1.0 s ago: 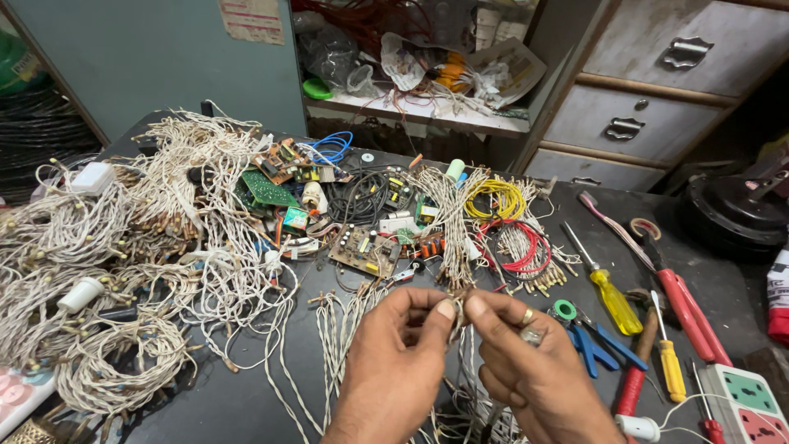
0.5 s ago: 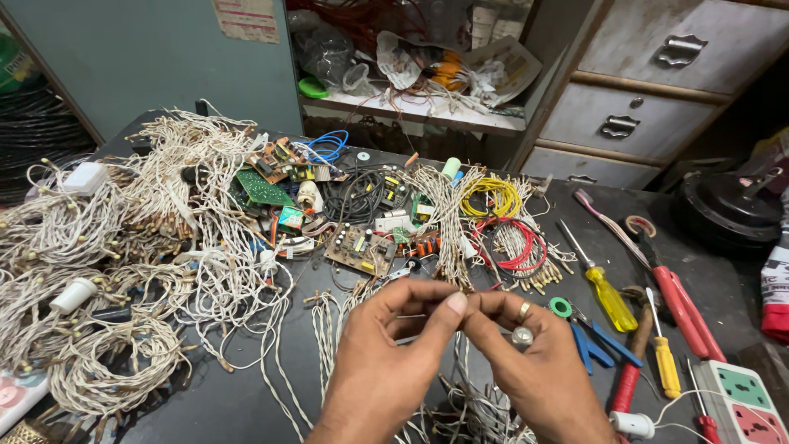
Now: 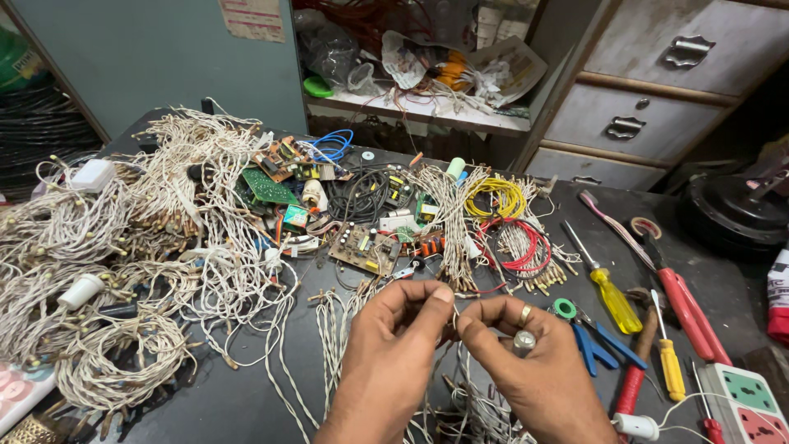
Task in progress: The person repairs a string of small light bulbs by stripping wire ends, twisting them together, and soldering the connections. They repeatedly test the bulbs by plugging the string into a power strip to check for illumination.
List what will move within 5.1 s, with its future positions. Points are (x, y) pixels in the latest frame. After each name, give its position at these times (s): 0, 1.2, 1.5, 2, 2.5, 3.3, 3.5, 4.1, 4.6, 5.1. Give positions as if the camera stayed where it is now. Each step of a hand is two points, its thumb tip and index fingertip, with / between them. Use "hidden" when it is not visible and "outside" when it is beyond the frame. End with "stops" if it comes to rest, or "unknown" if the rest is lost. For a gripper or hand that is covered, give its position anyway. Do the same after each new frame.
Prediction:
white wire string of small bulbs: (460, 348) (467, 339) (468, 338) (472, 341) (476, 338) (467, 342) (468, 343) (470, 344) (472, 357) outside
left hand: (444, 295)/(449, 298) (453, 310)/(433, 285) (453, 304)/(427, 271) (462, 309)/(435, 274) (459, 326)/(440, 304) (434, 302)/(400, 271) (436, 304)/(398, 270) (444, 309)/(406, 274) (439, 320)/(417, 284) (484, 398)/(480, 382)
right hand: (468, 327)/(466, 326) (489, 303)/(490, 296) (484, 311)/(478, 301) (484, 302)/(475, 301) (505, 294)/(491, 301) (476, 317)/(479, 305) (476, 320)/(477, 307) (475, 317)/(477, 311) (473, 325)/(475, 316) (544, 421)/(542, 403)

